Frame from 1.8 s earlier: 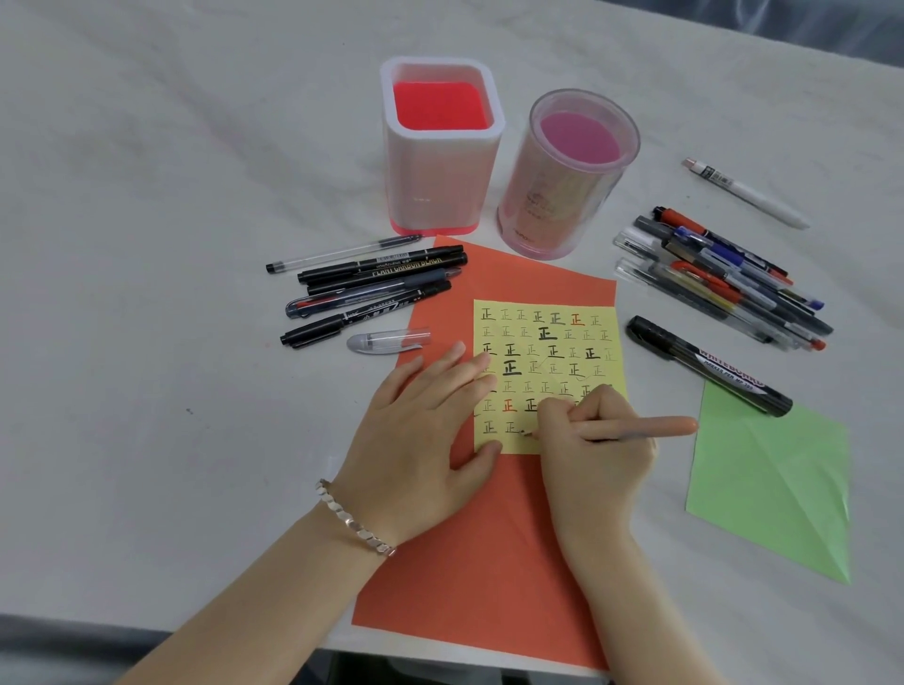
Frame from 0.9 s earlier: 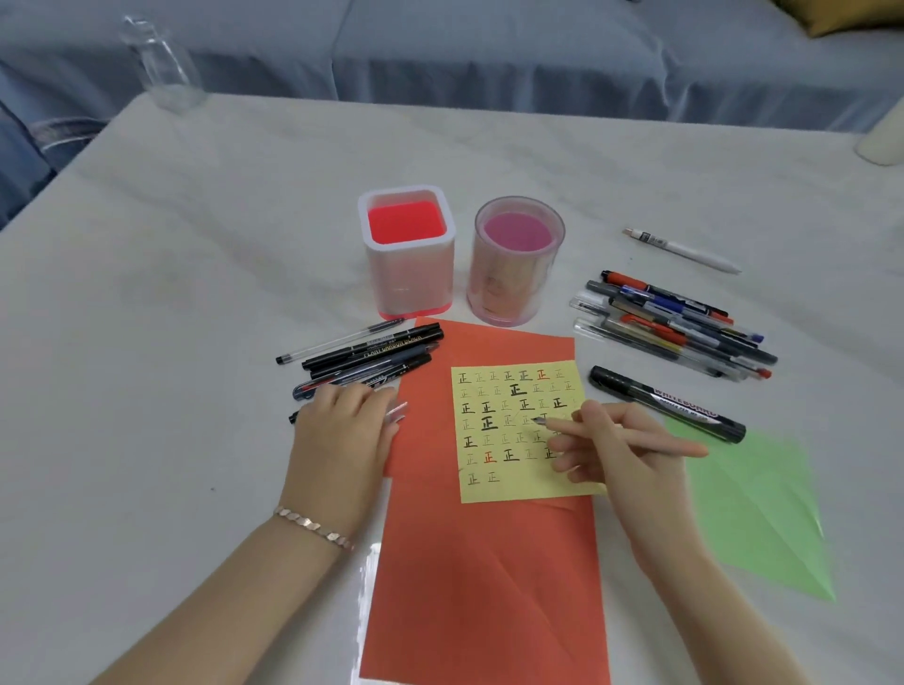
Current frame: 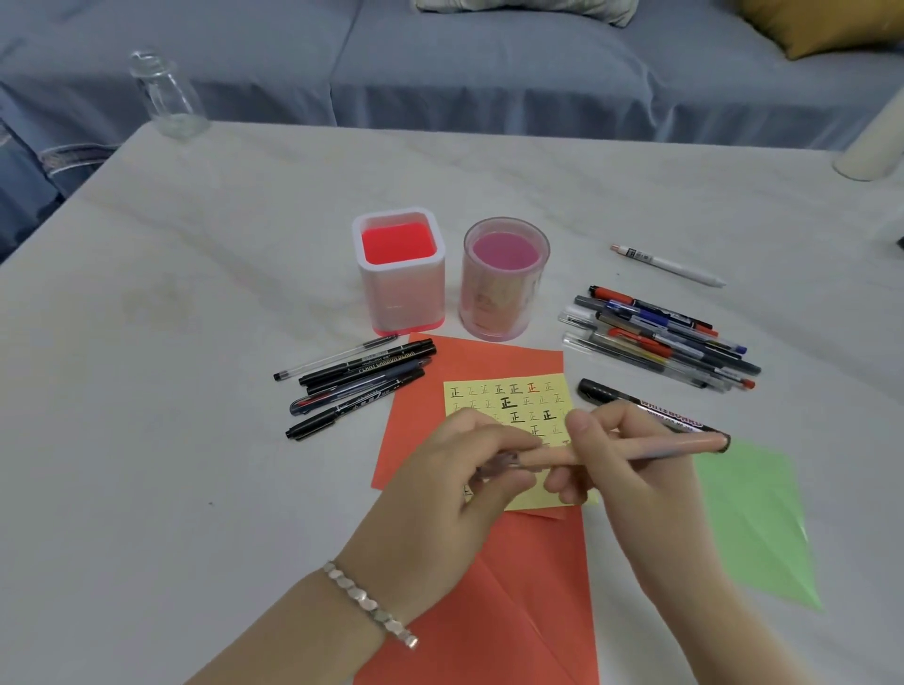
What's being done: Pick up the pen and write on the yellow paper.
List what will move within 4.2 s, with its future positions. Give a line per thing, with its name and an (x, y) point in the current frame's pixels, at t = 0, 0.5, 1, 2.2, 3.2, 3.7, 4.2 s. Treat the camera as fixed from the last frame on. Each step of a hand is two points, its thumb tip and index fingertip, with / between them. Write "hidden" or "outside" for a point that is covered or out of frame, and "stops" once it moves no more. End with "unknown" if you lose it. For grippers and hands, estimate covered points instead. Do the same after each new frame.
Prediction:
peach fountain pen: (616, 451) (658, 471) (440, 413) (373, 367) stops
black whiteboard marker: (655, 414) (655, 414) (632, 406) (566, 423) (639, 467) (589, 461) (576, 474)
black marker cap: (599, 393) (599, 393) (598, 395) (499, 471) (359, 436) stops
left hand: (546, 470)/(564, 455) (601, 467)/(594, 489) (417, 425)/(428, 416) (537, 460)/(560, 445) (452, 474)/(448, 432) (488, 502)/(484, 453) (487, 502)/(484, 451)
right hand: (570, 408)/(572, 448) (603, 452)/(627, 485) (628, 407)/(624, 378) (495, 407)/(534, 450) (587, 425)/(573, 443) (534, 422)/(552, 473) (527, 448)/(546, 487)

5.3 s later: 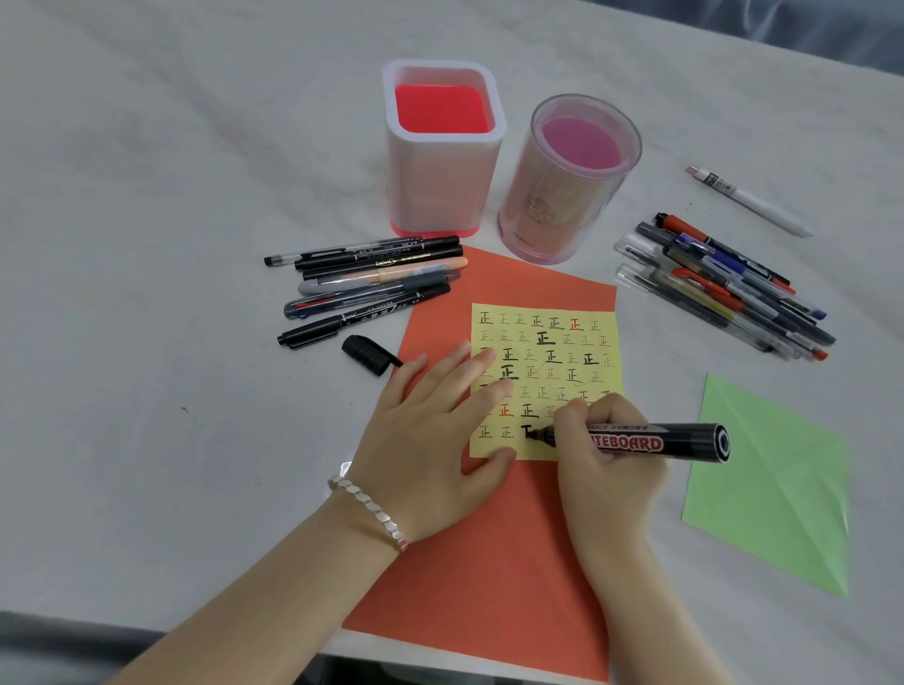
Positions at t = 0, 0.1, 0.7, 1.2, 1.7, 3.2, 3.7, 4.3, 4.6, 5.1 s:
black whiteboard marker: (631, 439) (634, 439) (627, 437) (622, 438) (661, 447) (733, 449) (870, 456) (495, 329) (391, 248) (375, 252)
black marker cap: (370, 354) (370, 354) (370, 354) (370, 354) (370, 354) (543, 436) (714, 462) (431, 354) (336, 257) (315, 262)
gold gel pen: (710, 297) (710, 297) (710, 297) (710, 297) (710, 297) (710, 297) (710, 297) (710, 297) (687, 298) (645, 369)
slim clear cap with silver tip: hidden hidden hidden hidden hidden hidden hidden hidden (648, 283) (548, 382)
left hand: (512, 448)/(510, 389) (512, 448)/(510, 389) (512, 447)/(511, 389) (512, 447)/(511, 386) (512, 450)/(511, 391) (571, 457)/(585, 426) (746, 482)/(698, 474) (448, 343)/(455, 325) (338, 269)/(342, 257) (577, 381)/(566, 380)
right hand: (571, 403)/(586, 447) (573, 403)/(587, 446) (565, 400)/(577, 443) (558, 404)/(574, 449) (598, 399)/(601, 442) (712, 394)/(616, 433) (792, 395)/(807, 466) (709, 318)/(718, 304) (698, 326)/(699, 312) (586, 371)/(569, 361)

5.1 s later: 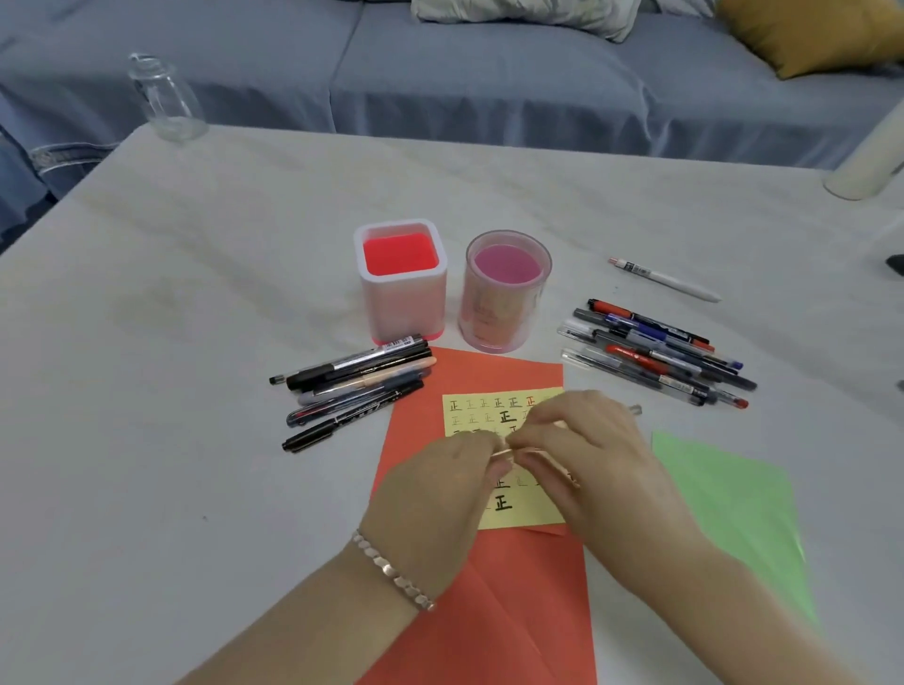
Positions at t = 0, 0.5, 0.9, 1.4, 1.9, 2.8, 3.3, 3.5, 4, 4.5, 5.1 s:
gold gel pen: (565, 434) (594, 461) (637, 468) (668, 488) (610, 488) (602, 490) (615, 507) (602, 506) (669, 506) (602, 502) (615, 467)
slim clear cap with silver tip: (500, 453) (449, 456) (411, 458) (368, 461) (368, 461) (368, 461) (368, 461) (368, 461) (368, 461) (382, 458) (432, 463)
left hand: (518, 449)/(515, 450) (543, 501)/(535, 512) (417, 465)/(409, 464) (504, 514)/(493, 454) (499, 513)/(489, 465) (499, 511)/(489, 463) (500, 513)/(488, 463) (499, 513)/(487, 463) (501, 515)/(488, 465) (381, 459)/(383, 457) (461, 466)/(468, 455)
right hand: (522, 441)/(511, 434) (532, 427)/(541, 493) (608, 425)/(586, 441) (589, 437)/(594, 477) (558, 449)/(572, 503) (551, 461)/(573, 506) (536, 486)/(546, 501) (534, 498)/(542, 510) (598, 492)/(602, 504) (551, 463)/(538, 470) (601, 419)/(566, 455)

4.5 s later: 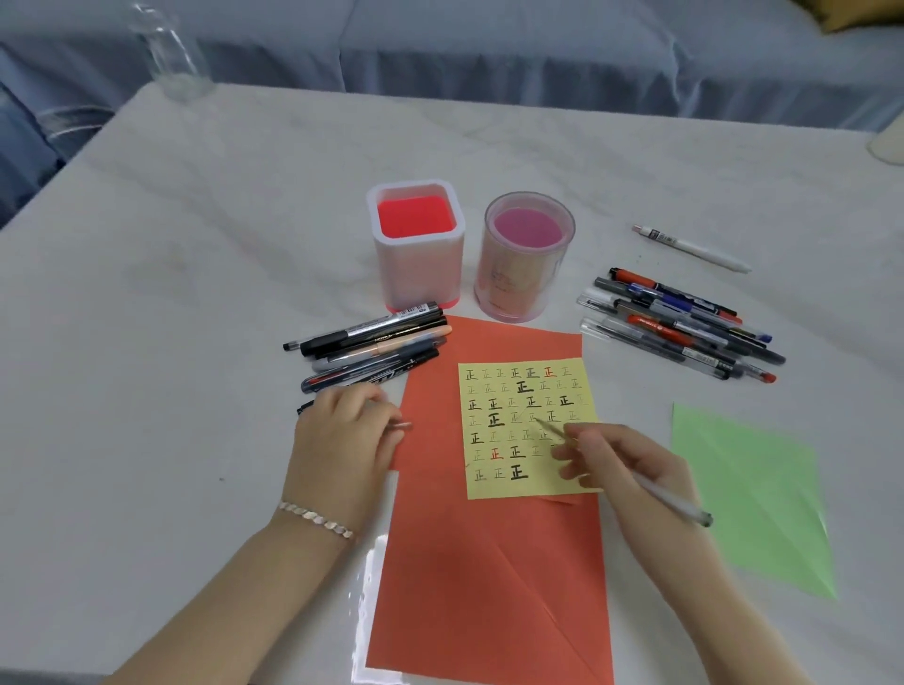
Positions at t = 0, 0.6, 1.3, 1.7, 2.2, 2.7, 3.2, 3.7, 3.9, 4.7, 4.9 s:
gold gel pen: (624, 472) (644, 434) (520, 402) outside outside hidden hidden hidden hidden hidden hidden
slim clear cap with silver tip: (397, 425) (451, 428) (377, 431) outside hidden hidden hidden hidden hidden hidden hidden
black gel pen with clear barrel: (655, 350) (655, 350) (655, 350) (655, 350) (655, 350) (655, 350) (655, 350) (637, 355) (648, 355) (656, 384) (641, 384)
left hand: (396, 426)/(398, 424) (479, 433)/(487, 421) (427, 420)/(446, 432) outside outside outside (451, 416)/(459, 411) (476, 413)/(491, 412) (510, 395)/(521, 359) (595, 424)/(585, 414) (572, 428)/(571, 432)
right hand: (570, 432)/(557, 439) (630, 385)/(590, 423) (449, 356)/(458, 416) outside outside (76, 521)/(84, 542) (583, 387)/(569, 391) (662, 357)/(656, 350) (662, 359)/(654, 353) (564, 341)/(590, 401) (563, 348)/(573, 403)

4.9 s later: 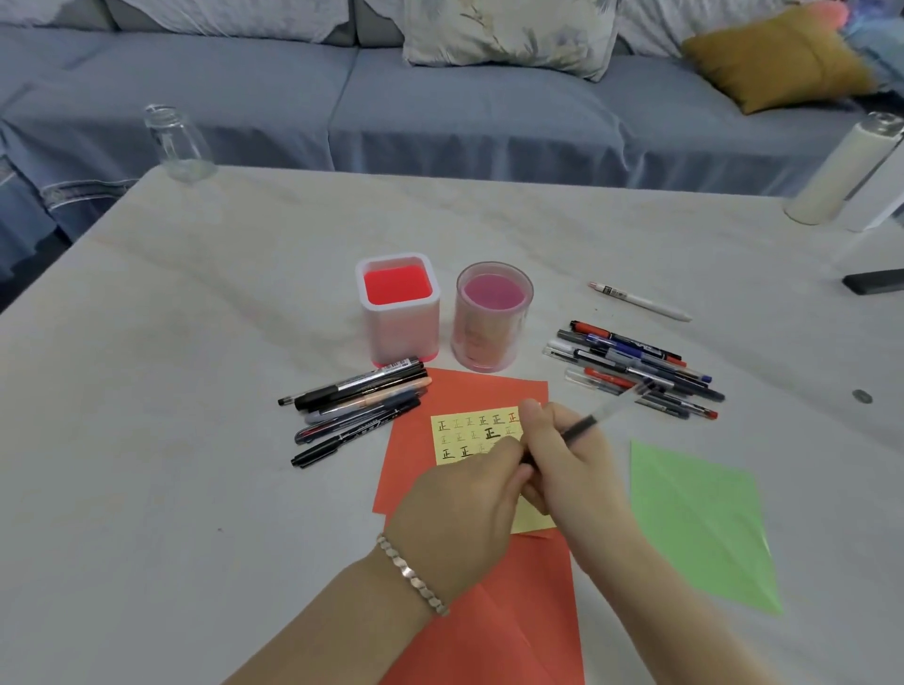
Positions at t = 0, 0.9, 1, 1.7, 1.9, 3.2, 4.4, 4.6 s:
black gel pen with clear barrel: (585, 425) (642, 493) (626, 493) (574, 492) (572, 493) (578, 494) (597, 491) (600, 469)
left hand: (530, 465)/(531, 469) (496, 516)/(490, 471) (495, 522)/(487, 480) (495, 522)/(493, 476) stops
right hand: (522, 397)/(531, 444) (597, 448)/(573, 472) (570, 449)/(559, 479) (534, 473)/(547, 510) (530, 474)/(547, 509) (533, 480)/(552, 512) (543, 458)/(556, 501) (545, 437)/(553, 480)

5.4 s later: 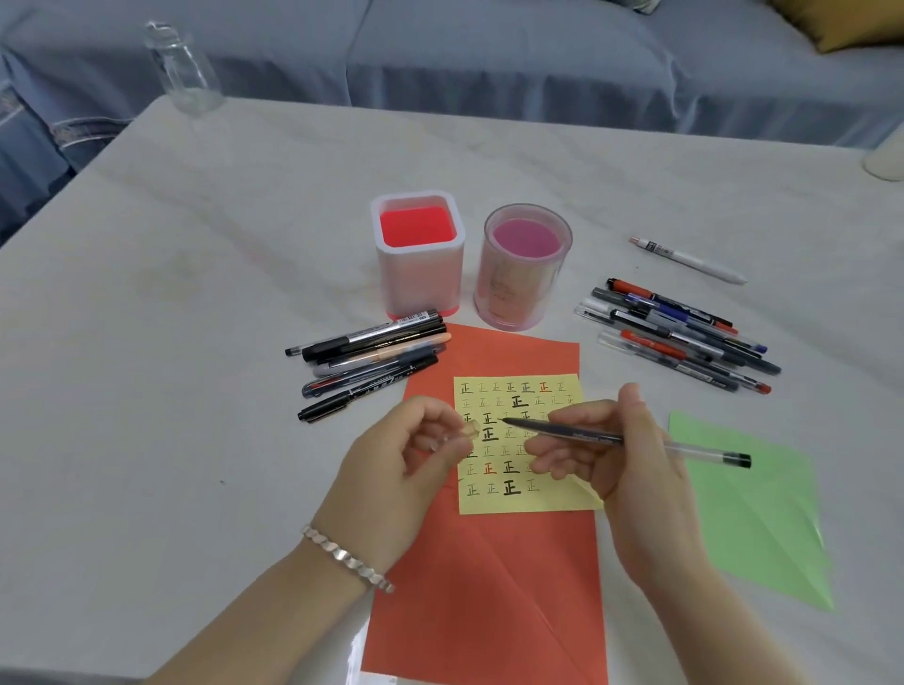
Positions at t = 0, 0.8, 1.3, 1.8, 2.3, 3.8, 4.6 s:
black gel pen with clear barrel: (627, 441) (665, 430) (574, 393) (424, 359) (403, 370) stops
small transparent pen cap: (460, 431) (535, 426) hidden hidden hidden hidden hidden
dark gray felt-tip pen: (674, 364) (674, 364) (674, 364) (667, 369) (564, 393) (687, 452) (626, 456)
frosted pen cap: (612, 340) (612, 340) (612, 340) (611, 350) (517, 395) hidden (388, 422)
left hand: (472, 439)/(471, 433) (550, 427)/(578, 437) (513, 414)/(532, 415) (365, 373)/(373, 369) (526, 411)/(511, 362) (405, 463)/(407, 433) (506, 495)/(502, 445)
right hand: (620, 384)/(545, 430) (630, 360)/(582, 423) (571, 426)/(577, 385) (632, 346)/(637, 339) (532, 393)/(533, 390) (637, 413)/(640, 461) (566, 411)/(578, 463)

